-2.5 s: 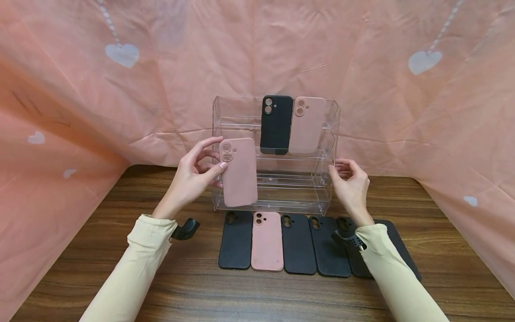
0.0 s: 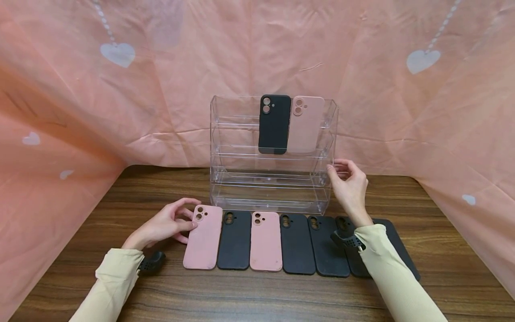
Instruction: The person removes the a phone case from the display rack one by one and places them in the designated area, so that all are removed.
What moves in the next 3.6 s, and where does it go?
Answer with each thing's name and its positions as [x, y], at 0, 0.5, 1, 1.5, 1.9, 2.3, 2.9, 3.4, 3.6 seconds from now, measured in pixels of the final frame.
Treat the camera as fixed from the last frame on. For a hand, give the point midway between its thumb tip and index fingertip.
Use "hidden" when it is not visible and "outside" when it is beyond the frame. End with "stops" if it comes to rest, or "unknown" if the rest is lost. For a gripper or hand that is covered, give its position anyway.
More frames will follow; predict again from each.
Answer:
left hand: [204, 215] [206, 217] [205, 220] [203, 213] [207, 191] [216, 176] [238, 156] [252, 141] [255, 135]

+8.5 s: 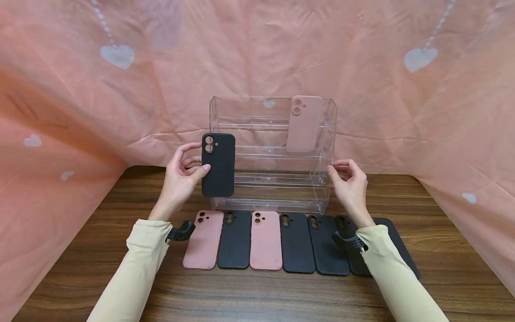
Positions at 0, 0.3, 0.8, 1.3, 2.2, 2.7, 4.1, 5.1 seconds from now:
black phone case: [218, 165] [212, 170] [201, 181] [192, 194] [173, 220] [170, 233] [173, 238] [175, 239]
left hand: [210, 156] [204, 159] [194, 169] [187, 180] [172, 206] [172, 216] [175, 224] [180, 201]

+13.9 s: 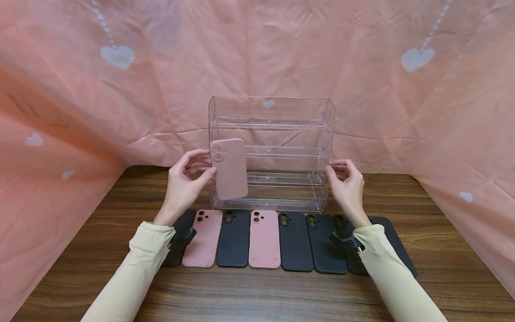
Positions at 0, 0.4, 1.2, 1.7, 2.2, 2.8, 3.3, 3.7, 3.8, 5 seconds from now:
pink phone case: [229, 169] [224, 172] [203, 188] [188, 199] [170, 213] [150, 224] [143, 231] stops
left hand: [217, 161] [212, 165] [193, 178] [181, 185] [168, 197] [149, 206] [143, 211] [143, 217] stops

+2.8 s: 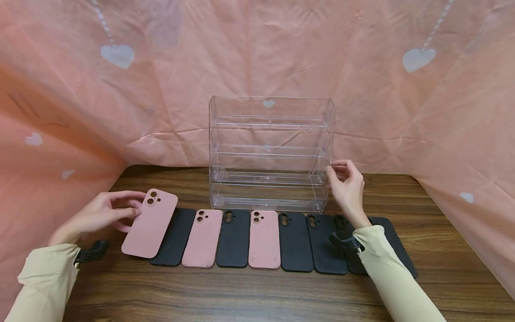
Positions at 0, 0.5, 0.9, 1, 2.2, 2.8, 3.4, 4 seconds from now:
pink phone case: [150, 224] [142, 231] [141, 234] [141, 235] stops
left hand: [149, 205] [143, 211] [143, 217] [143, 218] [145, 220] [146, 221] [145, 218] [162, 204]

